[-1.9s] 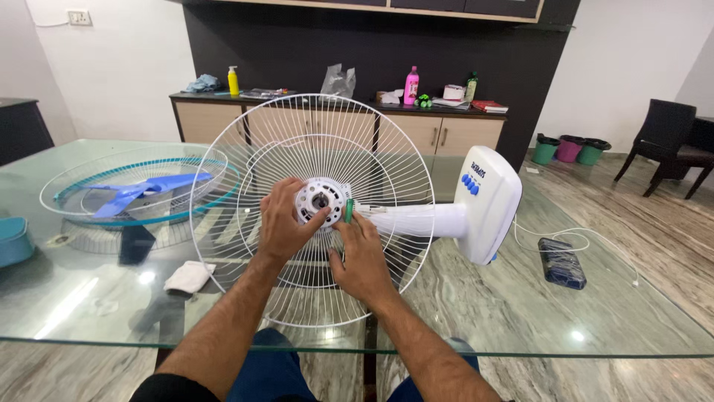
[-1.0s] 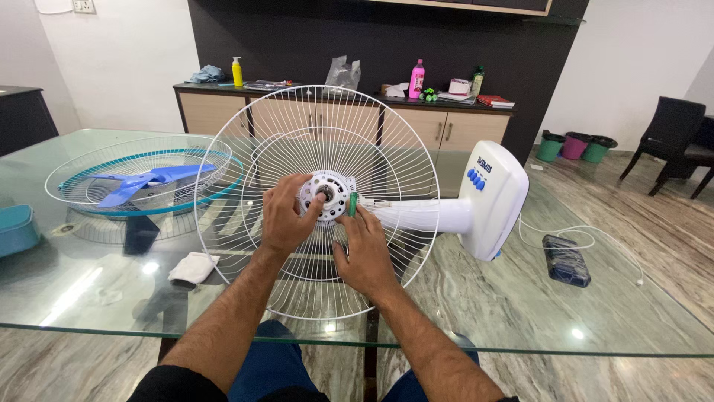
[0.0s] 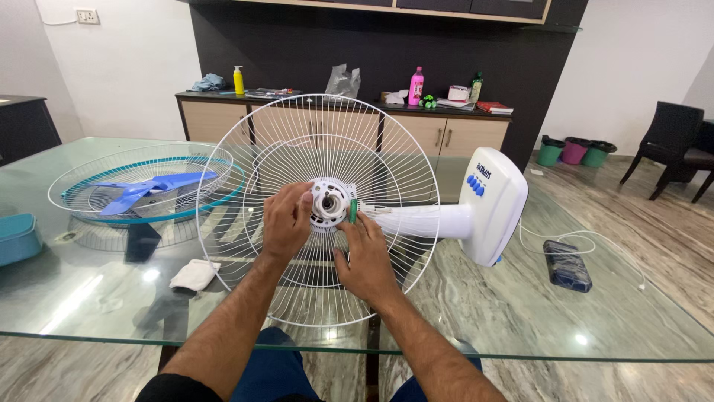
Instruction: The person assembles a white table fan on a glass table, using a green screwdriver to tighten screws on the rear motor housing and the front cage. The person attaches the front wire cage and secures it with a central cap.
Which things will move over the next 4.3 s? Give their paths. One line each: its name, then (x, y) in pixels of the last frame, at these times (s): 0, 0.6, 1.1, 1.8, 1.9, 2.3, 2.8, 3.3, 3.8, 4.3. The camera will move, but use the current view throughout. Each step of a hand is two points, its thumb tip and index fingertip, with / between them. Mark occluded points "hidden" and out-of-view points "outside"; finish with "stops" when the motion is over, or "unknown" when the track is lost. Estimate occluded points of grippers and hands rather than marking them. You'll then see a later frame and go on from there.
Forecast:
white wire fan guard: (326, 203) (326, 203) (324, 209) (316, 226) (315, 220) (317, 222) (319, 228) (315, 234) (239, 163) (208, 177)
white plastic lock nut: (328, 203) (325, 202) (290, 173) (247, 161) (193, 138) (160, 260) (159, 262) stops
green screwdriver: (354, 212) (354, 211) (368, 209) (373, 207) (374, 206) (376, 211) (417, 196) (466, 177) (420, 204) (390, 207)
left hand: (310, 194)/(311, 196) (340, 222)/(322, 190) (305, 184)/(294, 177) (279, 180)/(253, 155) (226, 160)/(198, 143) (175, 271)/(151, 259) (208, 238)/(220, 242) (195, 232)/(214, 232) (141, 224)/(150, 217) (181, 200)/(164, 207)
right hand: (336, 253)/(340, 225) (337, 252)/(342, 226) (345, 242)/(354, 213) (350, 237)/(358, 211) (349, 240)/(359, 216) (350, 243)/(360, 218) (353, 243)/(363, 218) (454, 182)/(451, 176) (397, 236)/(408, 209) (384, 248)/(383, 215)

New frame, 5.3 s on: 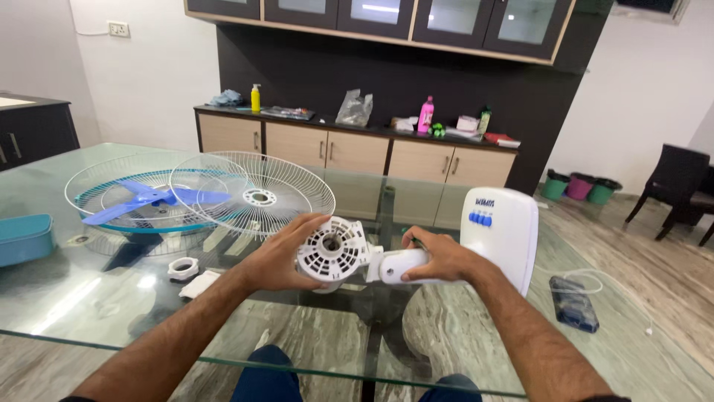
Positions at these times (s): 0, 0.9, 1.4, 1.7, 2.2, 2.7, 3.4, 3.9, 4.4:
green screwdriver: hidden (368, 203) (345, 210) (360, 192) (349, 196) (348, 195) (346, 197) stops
left hand: (322, 286)/(326, 214) (338, 213)/(343, 204) (342, 201)/(343, 196) (348, 229)/(334, 192) (348, 241)/(335, 206) (349, 242)/(335, 207) (350, 243)/(334, 208) (351, 243)/(332, 200) (351, 244)/(338, 205)
right hand: (405, 280)/(406, 248) (376, 192)/(364, 199) (343, 214)/(343, 200) (359, 194)/(367, 167) (350, 196)/(350, 173) (352, 196)/(350, 171) (350, 196)/(343, 172) (352, 192)/(347, 175) (345, 194)/(341, 186)

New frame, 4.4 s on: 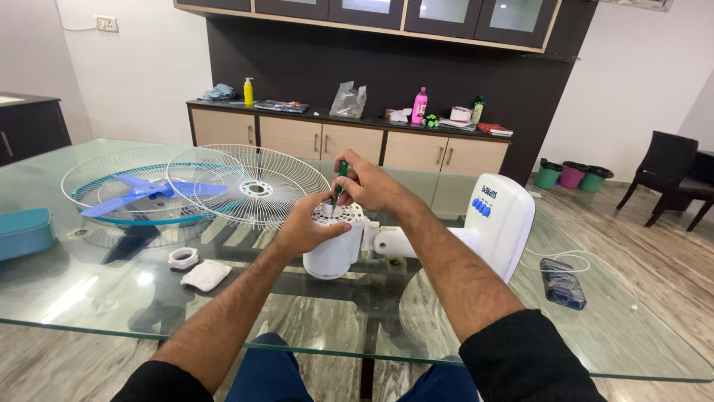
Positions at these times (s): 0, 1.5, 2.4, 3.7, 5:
right hand: (341, 179)/(336, 172) (338, 176)/(335, 175) (327, 174)/(323, 155) (340, 173)/(345, 170) (340, 173)/(331, 166)

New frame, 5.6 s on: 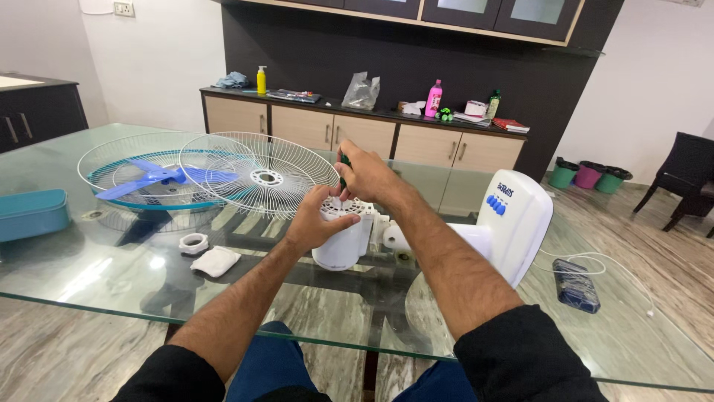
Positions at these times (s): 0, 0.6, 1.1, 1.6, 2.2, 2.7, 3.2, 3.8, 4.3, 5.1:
green screwdriver: (343, 179) (345, 174) (400, 151) (362, 168) (368, 169) (367, 172) (362, 168) (356, 169) (345, 168) (350, 162)
left hand: (357, 222)/(342, 195) (359, 221)/(343, 195) (359, 219)/(347, 194) (361, 218)/(347, 193) (355, 219)/(347, 196) (357, 198)/(341, 170) (366, 183)/(355, 179) (362, 180)/(354, 177) (353, 176)/(348, 175) (351, 178)/(347, 181)
right hand: (338, 165)/(341, 165) (339, 162)/(347, 162) (393, 148)/(396, 152) (366, 156)/(363, 147) (373, 157)/(365, 150) (367, 159)/(363, 152) (359, 165)/(369, 159) (354, 157)/(360, 152) (346, 155)/(346, 152) (345, 155)/(349, 153)

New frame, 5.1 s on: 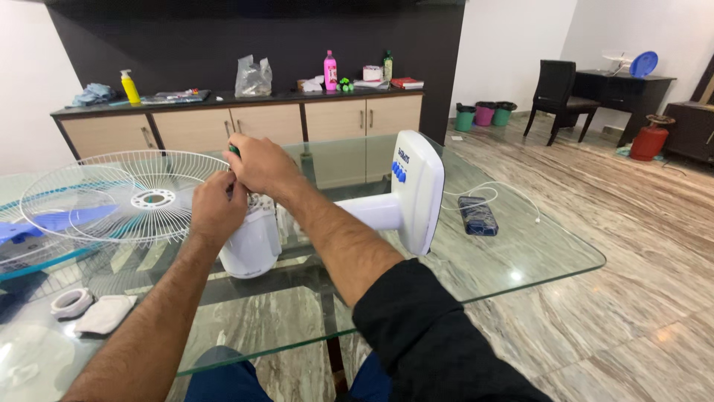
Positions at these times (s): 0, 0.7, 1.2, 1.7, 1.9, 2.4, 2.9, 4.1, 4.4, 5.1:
right hand: (226, 156)/(231, 152) (223, 159)/(232, 160) (233, 168)/(229, 158) (231, 156)/(242, 154) (220, 152)/(236, 149) (231, 160)/(238, 166) (229, 158)/(245, 166) (226, 160)/(229, 163) (226, 156)/(241, 163) (236, 158)/(239, 164)

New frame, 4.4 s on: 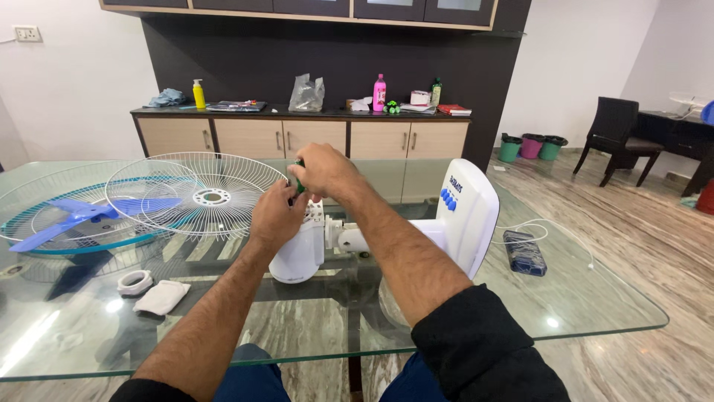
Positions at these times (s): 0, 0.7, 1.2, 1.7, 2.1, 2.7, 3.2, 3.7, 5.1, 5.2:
right hand: (292, 171)/(303, 178) (299, 173)/(301, 179) (299, 177)/(299, 178) (294, 177)/(293, 172) (288, 171)/(302, 170) (288, 171)/(301, 169) (287, 172)/(300, 171) (348, 223)/(347, 220) (289, 174)/(288, 155) (293, 170)/(293, 153)

